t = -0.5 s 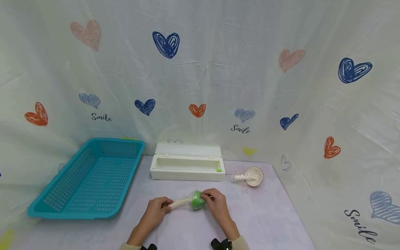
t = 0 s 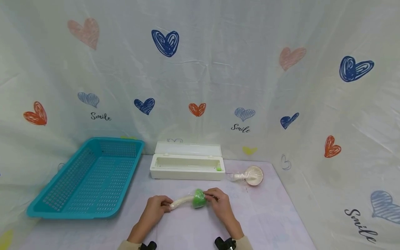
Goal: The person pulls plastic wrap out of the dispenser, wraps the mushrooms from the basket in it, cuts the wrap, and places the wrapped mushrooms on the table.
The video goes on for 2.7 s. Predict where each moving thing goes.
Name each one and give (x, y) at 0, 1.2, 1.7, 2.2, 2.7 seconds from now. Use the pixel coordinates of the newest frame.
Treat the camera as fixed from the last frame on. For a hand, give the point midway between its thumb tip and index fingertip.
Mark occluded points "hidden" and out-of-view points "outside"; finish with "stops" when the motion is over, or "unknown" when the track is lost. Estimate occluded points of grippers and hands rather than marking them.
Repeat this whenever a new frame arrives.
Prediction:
plastic-wrapped green-capped mushroom: (190, 199) (226, 195) (245, 195) (252, 194) (258, 191)
left hand: (169, 209) (204, 202) (223, 201) (230, 197) (238, 196)
right hand: (202, 197) (240, 192) (259, 193) (269, 195) (276, 194)

